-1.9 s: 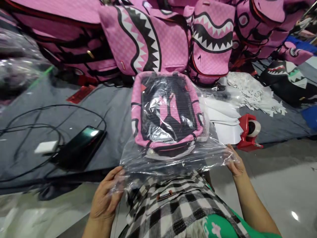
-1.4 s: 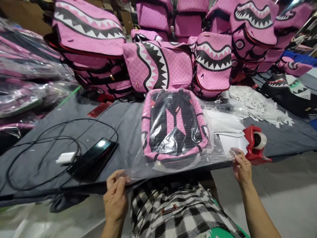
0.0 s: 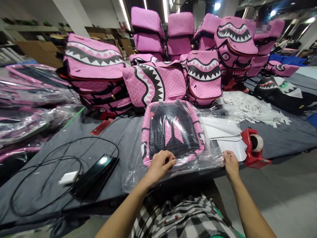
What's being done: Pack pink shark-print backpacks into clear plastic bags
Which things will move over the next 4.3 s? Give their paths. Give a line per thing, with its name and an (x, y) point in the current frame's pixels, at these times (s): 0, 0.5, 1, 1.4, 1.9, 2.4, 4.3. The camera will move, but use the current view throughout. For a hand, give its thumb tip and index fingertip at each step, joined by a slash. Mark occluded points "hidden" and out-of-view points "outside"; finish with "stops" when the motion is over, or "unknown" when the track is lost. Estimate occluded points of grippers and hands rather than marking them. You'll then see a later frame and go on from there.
pink backpack in clear plastic bag: (173, 136) (171, 134) (167, 136) (168, 135) (168, 134) (169, 134) (171, 136)
strip of clear tape: hidden hidden (260, 153) (257, 167) (178, 160) hidden hidden
left hand: (175, 159)/(171, 163) (176, 161)/(171, 166) (176, 161)/(171, 165) (176, 160)/(171, 165) (176, 160)/(174, 164) (175, 161)/(172, 165) (154, 161)/(156, 165)
right hand: (224, 151)/(224, 154) (265, 151)/(269, 156) (262, 150)/(263, 157) (258, 162)/(262, 174) (185, 162)/(191, 161) (193, 145)/(194, 141) unknown

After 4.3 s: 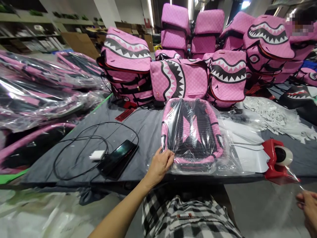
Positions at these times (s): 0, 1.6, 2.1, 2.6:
pink backpack in clear plastic bag: (191, 134) (194, 137) (198, 128) hidden

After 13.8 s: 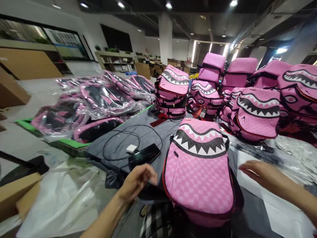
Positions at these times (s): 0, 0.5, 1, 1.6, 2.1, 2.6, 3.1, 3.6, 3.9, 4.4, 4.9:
pink shark-print backpack: (201, 169) (200, 149) (203, 148) (203, 155) (211, 156) (210, 157) (205, 154) (211, 156) (213, 156) (209, 155) (213, 155)

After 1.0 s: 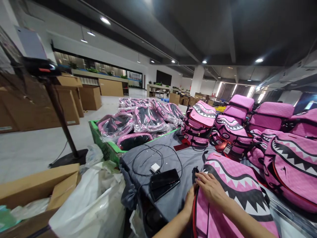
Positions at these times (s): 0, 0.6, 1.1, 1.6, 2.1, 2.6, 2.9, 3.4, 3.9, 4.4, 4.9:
pink shark-print backpack: (233, 195) (234, 205) (246, 211) (240, 212) (234, 205) (242, 211) (246, 211) (239, 208) (243, 208) (261, 218) (255, 213)
right hand: (202, 185)/(195, 183) (215, 184)/(211, 179) outside (284, 222)/(281, 228) outside outside outside outside outside outside outside

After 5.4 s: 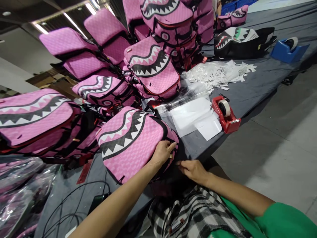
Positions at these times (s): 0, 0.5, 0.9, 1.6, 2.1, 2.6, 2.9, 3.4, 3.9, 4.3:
pink shark-print backpack: (136, 143) (137, 142) (139, 141) (129, 152) (124, 151) (118, 153) stops
white translucent paper sheet: (209, 126) (209, 126) (209, 126) (209, 126) (209, 126) (208, 125) (204, 130) (181, 169) (155, 197) (148, 198)
left hand: (176, 143)/(171, 149) (173, 141)/(171, 145) (182, 146)/(181, 146) (153, 177)/(154, 187) (151, 184)/(153, 179) (151, 186)/(152, 177) (180, 187)/(182, 171) (171, 183)/(182, 179) (130, 188)/(138, 188) (141, 191)/(143, 187)
right hand: (179, 165)/(178, 167) (181, 152)/(179, 154) (167, 173)/(169, 181) (169, 172)/(168, 167) (174, 155)/(170, 147) (203, 128)/(209, 131) (198, 128)/(203, 131) (177, 189)/(171, 177) (155, 177)/(157, 175) (154, 173)/(155, 173)

